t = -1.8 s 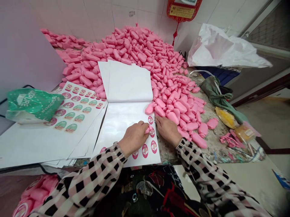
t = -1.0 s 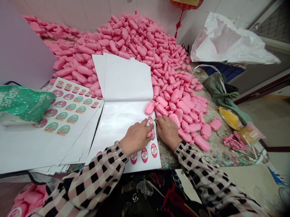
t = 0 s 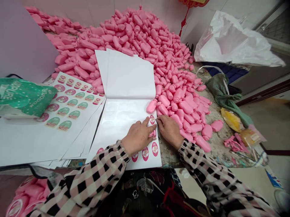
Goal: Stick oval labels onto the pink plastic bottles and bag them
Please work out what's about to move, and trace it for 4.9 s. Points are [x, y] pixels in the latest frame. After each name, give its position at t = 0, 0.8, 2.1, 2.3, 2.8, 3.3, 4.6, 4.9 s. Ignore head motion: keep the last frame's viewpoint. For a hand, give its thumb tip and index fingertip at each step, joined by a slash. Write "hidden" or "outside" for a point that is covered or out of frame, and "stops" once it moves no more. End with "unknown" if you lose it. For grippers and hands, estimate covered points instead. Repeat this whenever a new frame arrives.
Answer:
pink plastic bottle: [152, 134] [154, 134] [148, 137] [149, 137] [150, 139] [152, 143] hidden hidden
pink plastic bottle: hidden hidden [180, 128] [180, 128] [180, 128] [180, 128] [176, 122] [153, 153]
pink oval label: [152, 119] [152, 121] [150, 139] [150, 139] [151, 141] [151, 145] hidden hidden
left hand: [155, 137]/[156, 126] [157, 138]/[157, 123] [142, 119]/[159, 125] [143, 119]/[160, 125] [143, 120]/[159, 125] [155, 130]/[157, 129] [79, 172]/[77, 153] [154, 147]/[156, 140]
right hand: [158, 120]/[157, 121] [155, 118]/[157, 119] [158, 141]/[160, 142] [157, 141]/[159, 142] [156, 142]/[159, 142] [163, 139]/[164, 140] [176, 124]/[179, 118] [156, 153]/[157, 140]

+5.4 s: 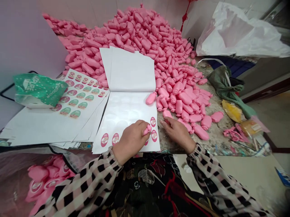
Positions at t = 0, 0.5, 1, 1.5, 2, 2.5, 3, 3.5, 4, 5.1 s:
pink plastic bottle: [147, 130] [153, 135] [153, 135] [153, 136] [153, 136] [153, 136] [153, 137] [141, 129] [142, 132] [142, 135]
pink oval label: [153, 122] [153, 122] [153, 122] [153, 122] [153, 122] [153, 122] [153, 118] [146, 126] [143, 133] [144, 136]
left hand: [149, 132]/[150, 130] [156, 139]/[156, 128] [155, 139]/[156, 128] [155, 140]/[156, 128] [156, 139]/[156, 129] [156, 140]/[158, 127] [156, 140]/[158, 128] [137, 112]/[148, 118] [138, 114]/[153, 120] [153, 132]/[149, 126]
right hand: [162, 122]/[162, 121] [160, 120]/[159, 120] [160, 120]/[158, 120] [161, 118]/[159, 119] [159, 120]/[158, 121] [156, 120]/[159, 122] [157, 115]/[160, 117] [153, 125]/[156, 127] [149, 131]/[153, 133] [158, 128]/[159, 129]

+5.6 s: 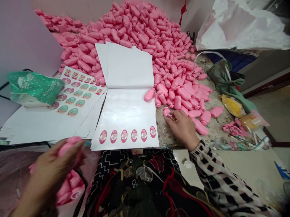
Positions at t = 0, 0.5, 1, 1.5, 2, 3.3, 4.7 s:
pink plastic bottle: [167, 113] [167, 115] [136, 142] [152, 149] [152, 149] [147, 149] [139, 141]
pink oval label: [153, 132] [153, 132] [153, 132] [153, 132] [153, 132] [157, 126] [142, 143]
right hand: [167, 118]/[169, 114] [167, 118]/[170, 109] [165, 127]/[160, 126] [161, 128]/[159, 129] [159, 130]/[158, 131] [163, 123]/[167, 125] [149, 138]/[150, 140]

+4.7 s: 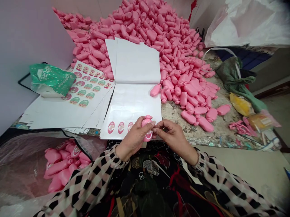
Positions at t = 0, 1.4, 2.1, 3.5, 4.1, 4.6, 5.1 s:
pink plastic bottle: [188, 118] [175, 123] [142, 136] [149, 145] [149, 146] [137, 133] [138, 133]
pink oval label: [149, 127] [149, 127] [149, 127] [149, 127] [152, 122] [141, 129] [140, 132]
left hand: [155, 120]/[153, 118] [116, 135]/[119, 130] [148, 140]/[149, 136] [144, 148]/[155, 131] [146, 148]/[154, 134] [131, 116]/[144, 119] [130, 117]/[145, 119]
right hand: [155, 129]/[156, 131] [177, 130]/[176, 119] [158, 127]/[158, 128] [154, 127]/[156, 130] [156, 121]/[160, 123] [145, 132]/[148, 134] [144, 133]/[147, 135]

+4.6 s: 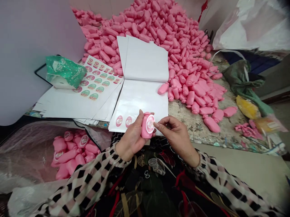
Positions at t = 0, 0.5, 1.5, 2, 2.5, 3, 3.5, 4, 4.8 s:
pink plastic bottle: [212, 124] [212, 124] [211, 122] [182, 123] [129, 132] [145, 140] [145, 141] [145, 140] [131, 131]
right hand: [156, 124]/[159, 127] [155, 126]/[156, 128] [211, 124]/[215, 122] [181, 127]/[180, 124] [157, 123]/[155, 123] [154, 120]/[155, 122] [153, 123]/[154, 125] [150, 121]/[153, 123] [150, 122]/[155, 123]

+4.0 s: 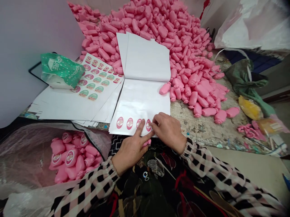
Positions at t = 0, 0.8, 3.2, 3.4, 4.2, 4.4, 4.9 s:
pink plastic bottle: [147, 142] [131, 134] [68, 158] hidden hidden hidden hidden
pink plastic bottle: [198, 110] [198, 110] [198, 110] [203, 111] [128, 145] [122, 145] [116, 142]
pink oval label: [149, 125] [150, 125] [69, 158] hidden hidden hidden hidden
left hand: [147, 143]/[155, 129] [129, 120]/[141, 121] unknown
right hand: [152, 123]/[155, 125] [153, 125]/[158, 126] [194, 113]/[200, 110] [204, 113]/[209, 111] [141, 138]/[140, 134] [151, 128]/[150, 131] [150, 127]/[149, 127]

